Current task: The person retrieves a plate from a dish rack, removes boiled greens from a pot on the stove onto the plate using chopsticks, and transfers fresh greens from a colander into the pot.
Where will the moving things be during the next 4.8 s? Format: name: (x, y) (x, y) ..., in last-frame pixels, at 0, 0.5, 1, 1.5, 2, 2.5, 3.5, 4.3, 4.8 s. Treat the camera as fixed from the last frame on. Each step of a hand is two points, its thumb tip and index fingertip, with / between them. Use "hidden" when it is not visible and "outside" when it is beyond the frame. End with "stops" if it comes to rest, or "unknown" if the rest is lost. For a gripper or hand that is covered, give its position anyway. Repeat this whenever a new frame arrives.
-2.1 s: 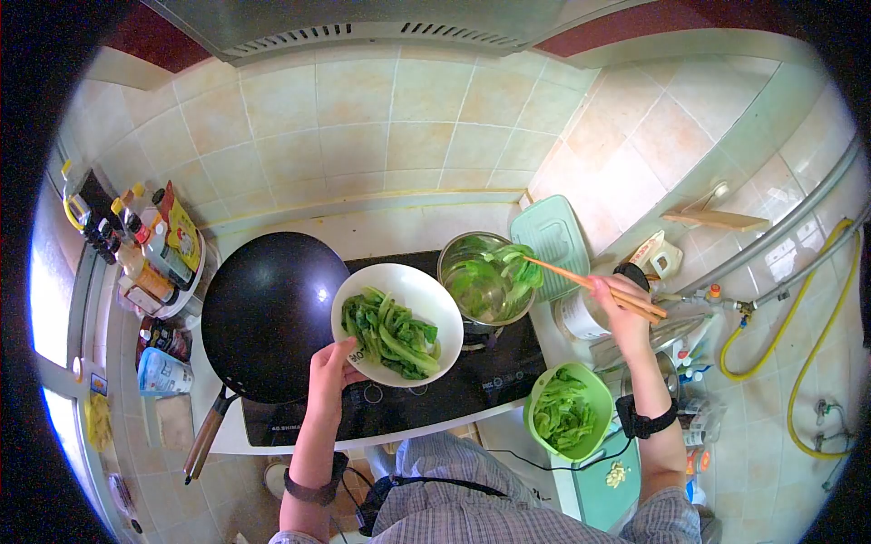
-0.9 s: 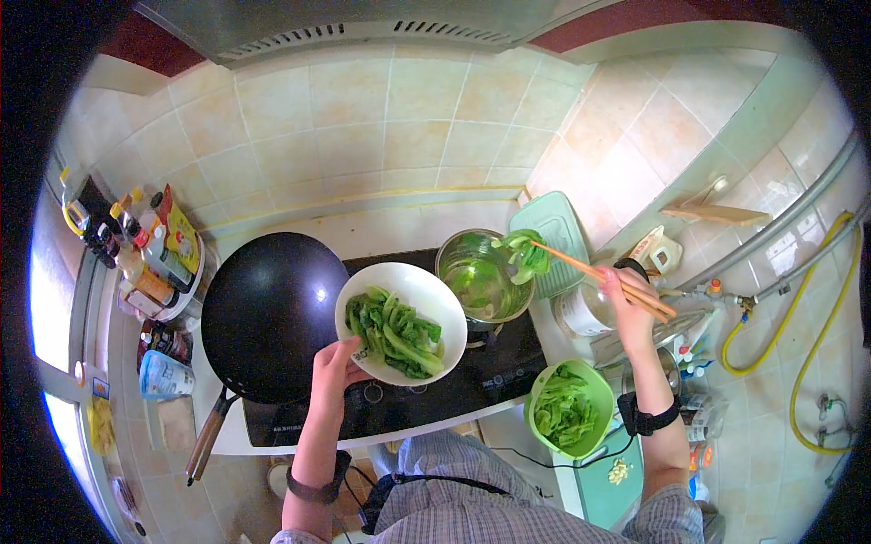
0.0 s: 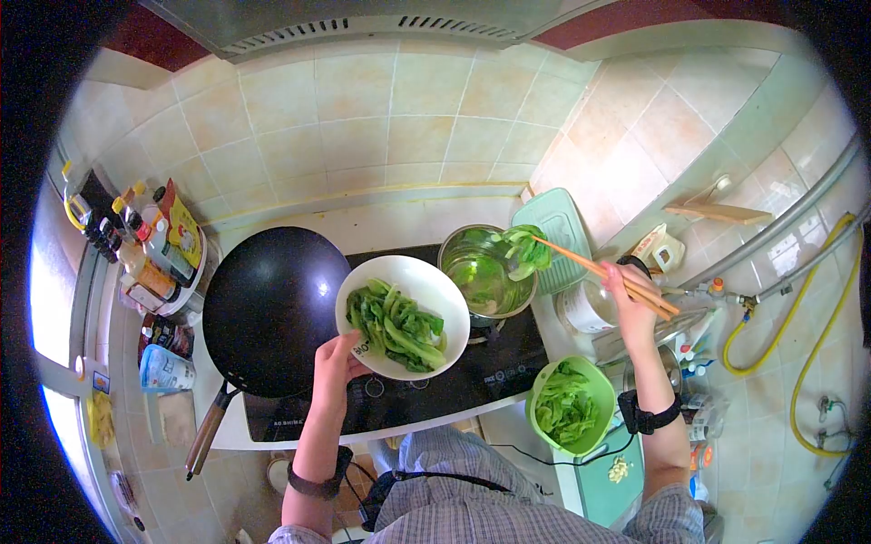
white shallow plate: (403, 318) (406, 318) (419, 315) (425, 315) (428, 312) (428, 297) (463, 253) (386, 285) (360, 312)
pair of long wooden chopsticks: (604, 273) (608, 276) (608, 280) (549, 335) (526, 340) (483, 358) (498, 329) (545, 287) (526, 270)
pile of boiled greens: (396, 325) (399, 326) (411, 324) (416, 325) (422, 320) (419, 302) (455, 257) (377, 293) (352, 321)
bunch of boiled greens: (525, 250) (526, 252) (486, 246) (423, 313) hidden hidden hidden hidden hidden
small boiled green leaf: hidden hidden hidden hidden hidden hidden hidden (512, 275) (484, 250)
left hand: (352, 332)/(368, 338) (356, 332)/(372, 338) (367, 329)/(382, 334) (364, 330)/(382, 332) (370, 319)/(385, 326) (385, 286)/(389, 298) (436, 229)/(424, 253) (321, 294)/(332, 296) (300, 331)/(314, 327)
right hand: (611, 270)/(607, 267) (613, 273)/(608, 268) (638, 283)/(625, 274) (569, 332)/(553, 326) (534, 336)/(516, 326) (483, 364)/(477, 347) (495, 328)/(495, 310) (545, 288)/(542, 284) (522, 271)/(522, 266)

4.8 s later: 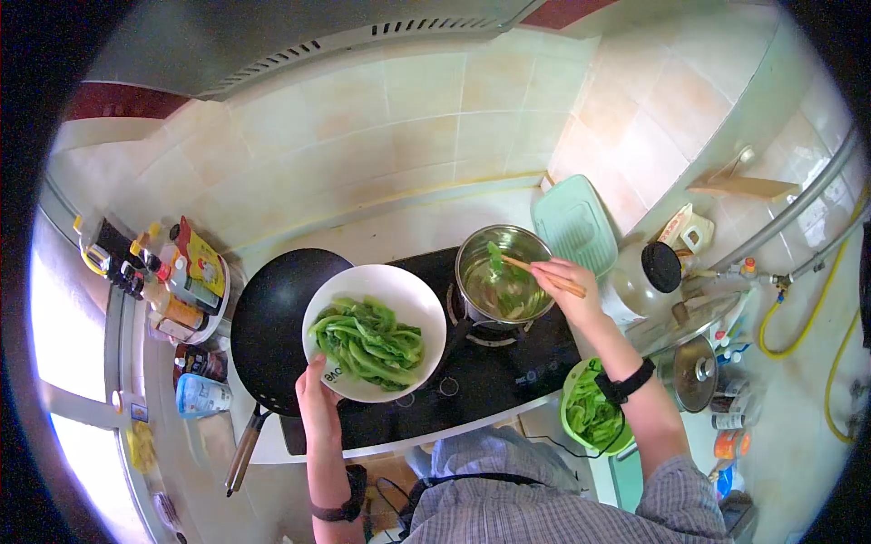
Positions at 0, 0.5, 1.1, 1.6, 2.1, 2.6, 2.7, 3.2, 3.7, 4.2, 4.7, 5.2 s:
white shallow plate: (374, 333) (411, 319) (432, 322) (415, 332) (396, 338) (393, 331) (393, 328) (406, 326) (425, 325) (433, 336) (382, 348) (379, 349)
pair of long wooden chopsticks: (543, 273) (590, 275) (570, 323) (591, 291) (545, 290) (576, 274) (581, 273) (604, 262) (584, 279) (573, 290) (526, 283) (550, 262)
pile of boiled greens: (367, 343) (403, 327) (425, 332) (408, 341) (387, 347) (386, 340) (385, 336) (398, 335) (418, 332) (423, 343) (373, 357) (370, 357)
small boiled green leaf: (495, 257) (524, 239) (455, 274) hidden hidden hidden hidden hidden hidden hidden hidden hidden
long boiled green leaf: hidden hidden hidden (513, 277) (516, 278) (516, 257) (513, 253) (515, 238) (464, 261) (431, 316) hidden hidden
left hand: (316, 357)/(331, 351) (353, 336)/(370, 338) (379, 337)/(396, 342) (358, 347)/(374, 351) (337, 353)/(352, 355) (337, 348)/(351, 349) (337, 345)/(351, 346) (351, 341)/(366, 342) (369, 338)/(385, 340) (366, 345)/(383, 344) (325, 367)/(335, 363) (321, 366)/(334, 360)
right hand: (538, 275)/(538, 269) (592, 274)/(590, 266) (573, 332)/(568, 313) (586, 298)/(578, 292) (538, 292)/(540, 288) (571, 273)/(571, 265) (577, 271)/(575, 263) (613, 261)/(606, 253) (617, 276)/(601, 271) (603, 278)/(574, 279) (520, 291)/(518, 281) (545, 259)/(545, 255)

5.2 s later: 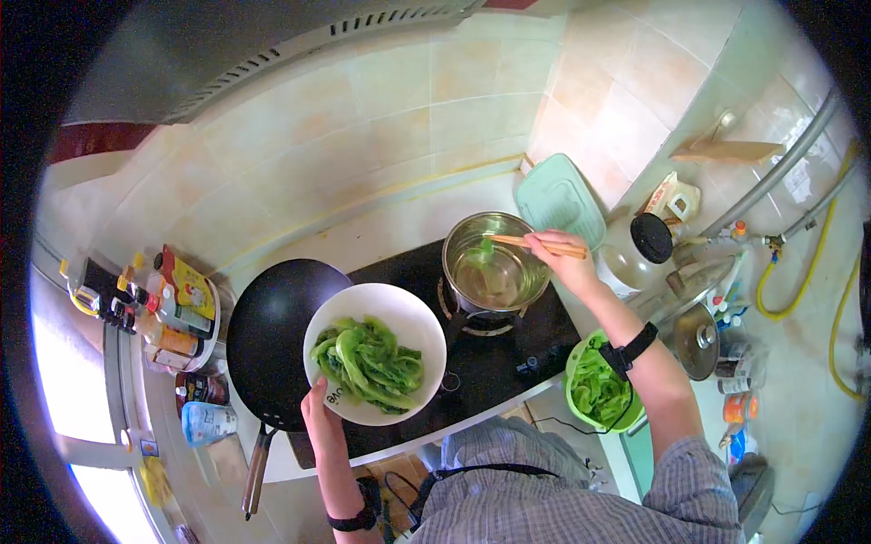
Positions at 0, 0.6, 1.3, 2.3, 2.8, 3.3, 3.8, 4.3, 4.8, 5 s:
white shallow plate: (374, 354) (386, 343) (387, 304) (419, 310) (373, 307) (419, 311) (446, 293) (457, 286) (462, 261) (467, 254)
pair of long wooden chopsticks: (538, 245) (513, 249) (592, 245) (568, 305) (621, 272) (568, 316) (532, 331) (525, 345) (517, 333) (520, 326)
pile of boiled greens: (366, 363) (378, 352) (380, 313) (411, 320) (368, 316) (411, 319) (437, 303) (446, 295) (449, 265) (456, 258)
small boiled green leaf: (485, 248) (490, 245) (521, 200) (419, 288) hidden hidden hidden hidden hidden hidden
left hand: (318, 379)/(331, 370) (329, 366)/(340, 359) (333, 335)/(344, 323) (362, 330)/(371, 322) (325, 335)/(333, 325) (361, 329)/(369, 327) (389, 306)/(404, 312) (400, 289)/(412, 298) (419, 242)/(421, 265) (428, 231)/(427, 260)
right hand: (532, 243)/(532, 239) (502, 253)/(503, 250) (593, 248)/(589, 237) (565, 322)/(553, 299) (635, 268)/(623, 268) (597, 328)/(578, 311) (551, 326)/(524, 323) (536, 351)/(520, 338) (521, 332)/(510, 317) (520, 326)/(512, 311)

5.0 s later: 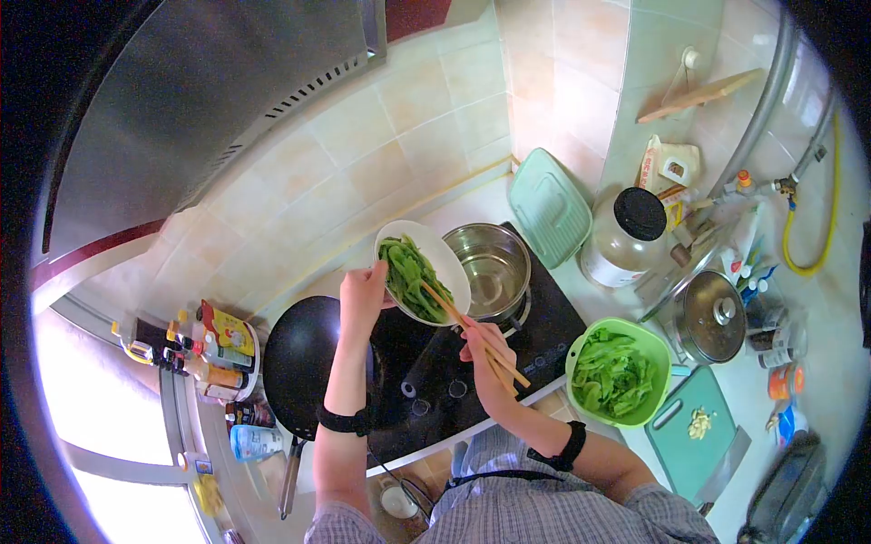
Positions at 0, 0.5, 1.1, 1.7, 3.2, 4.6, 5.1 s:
white shallow plate: (423, 273) (423, 266) (423, 265) (420, 287) (420, 316) stops
pair of long wooden chopsticks: (474, 333) (474, 330) (474, 328) (499, 341) (464, 374) (520, 304) (501, 335)
pile of boiled greens: (414, 279) (415, 272) (415, 270) (411, 295) (411, 317) (419, 321) (424, 317)
left hand: (381, 261)/(390, 284) (385, 252)/(389, 282) (387, 249)/(389, 278) (360, 295)/(377, 295) (367, 330)/(389, 333) stops
right hand: (471, 333)/(466, 320) (473, 329)/(466, 313) (473, 330)/(466, 314) (512, 350)/(495, 341) (472, 382)/(461, 371) (551, 288)/(530, 295) (513, 332)/(503, 323)

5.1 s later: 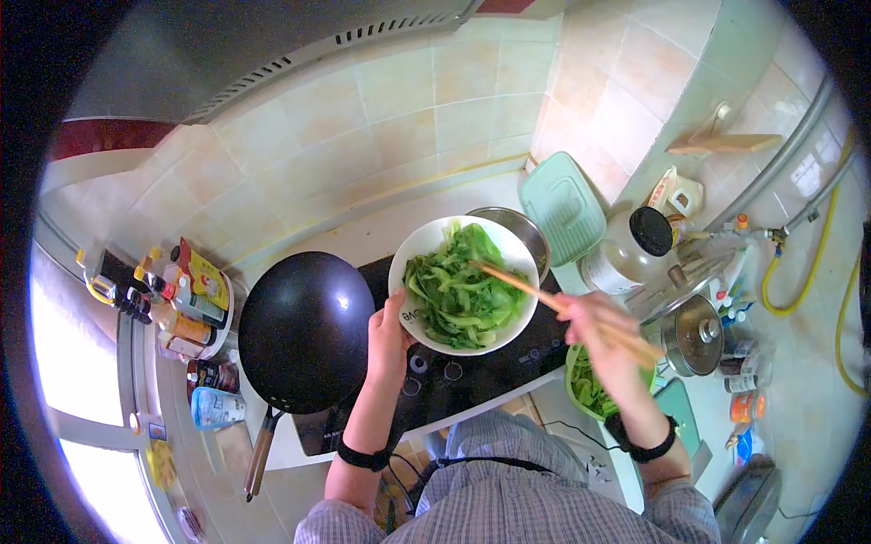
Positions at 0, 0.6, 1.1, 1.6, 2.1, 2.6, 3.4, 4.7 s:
white shallow plate: (464, 286) (463, 298) (470, 292) (472, 286) (473, 279) (460, 265) (468, 267) (469, 251)
pair of long wooden chopsticks: (568, 310) (577, 305) (542, 340) (574, 321) (547, 317) (564, 333) (571, 293) (553, 299)
pile of boiled greens: (463, 287) (461, 302) (464, 297) (464, 294) (464, 286) (450, 273) (459, 270) (462, 256)
left hand: (397, 291)/(416, 296) (396, 300)/(413, 306) (405, 290)/(422, 301) (406, 281)/(423, 292) (414, 272)/(427, 283) (400, 268)/(415, 275) (411, 255)/(424, 269) (423, 229)/(427, 249)
right hand: (583, 307)/(568, 299) (599, 301)/(576, 298) (550, 343)/(538, 329) (590, 323)/(573, 314) (563, 318)/(547, 306) (574, 330)/(560, 318) (589, 294)/(568, 286) (563, 304)/(550, 293)

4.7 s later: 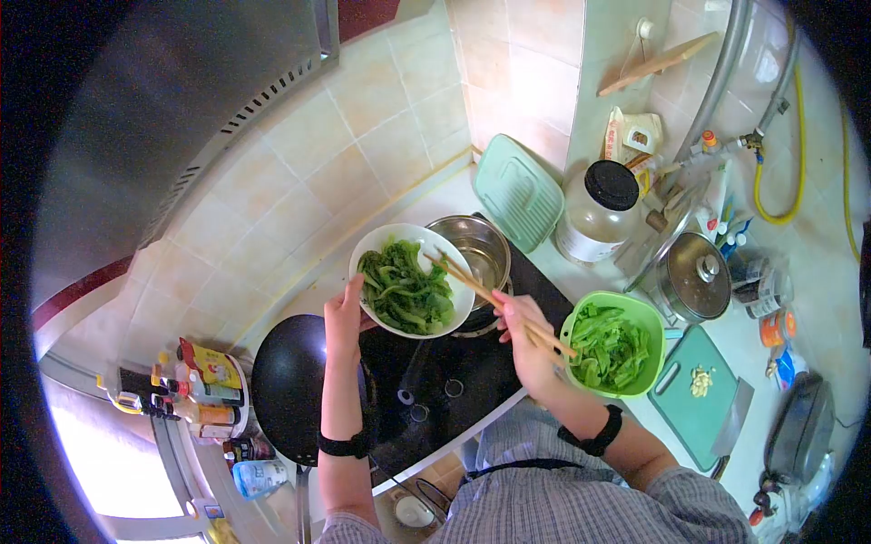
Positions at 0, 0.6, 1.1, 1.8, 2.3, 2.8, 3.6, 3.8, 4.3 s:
white shallow plate: (411, 280) (400, 264) (403, 258) (415, 296) (394, 312) (374, 320) (363, 332) (362, 335) (351, 353)
pair of long wooden chopsticks: (501, 305) (476, 322) (484, 313) (584, 260) (663, 309) (624, 346) (700, 340) (709, 324) (575, 234)
pile of boiled greens: (406, 287) (392, 269) (395, 263) (411, 306) (390, 322) (371, 331) (360, 343) (360, 347) (348, 364)
bunch of raw green leaves: hidden hidden hidden hidden hidden (611, 325) (637, 316) (642, 294) (478, 249)
left hand: (357, 276)/(372, 291) (352, 256)/(364, 282) (353, 249)/(365, 271) (356, 312)/(375, 300) (337, 332)/(356, 318) (319, 346)/(338, 329) (309, 360)/(327, 343) (307, 364)/(324, 346) (296, 385)/(313, 367)
right hand: (511, 308)/(498, 298) (481, 323)/(471, 309) (490, 315)/(480, 301) (632, 229)/(574, 250) (667, 304)/(655, 301) (619, 360)/(617, 351) (707, 338)/(701, 339) (729, 320)/(716, 321) (593, 224)/(581, 227)

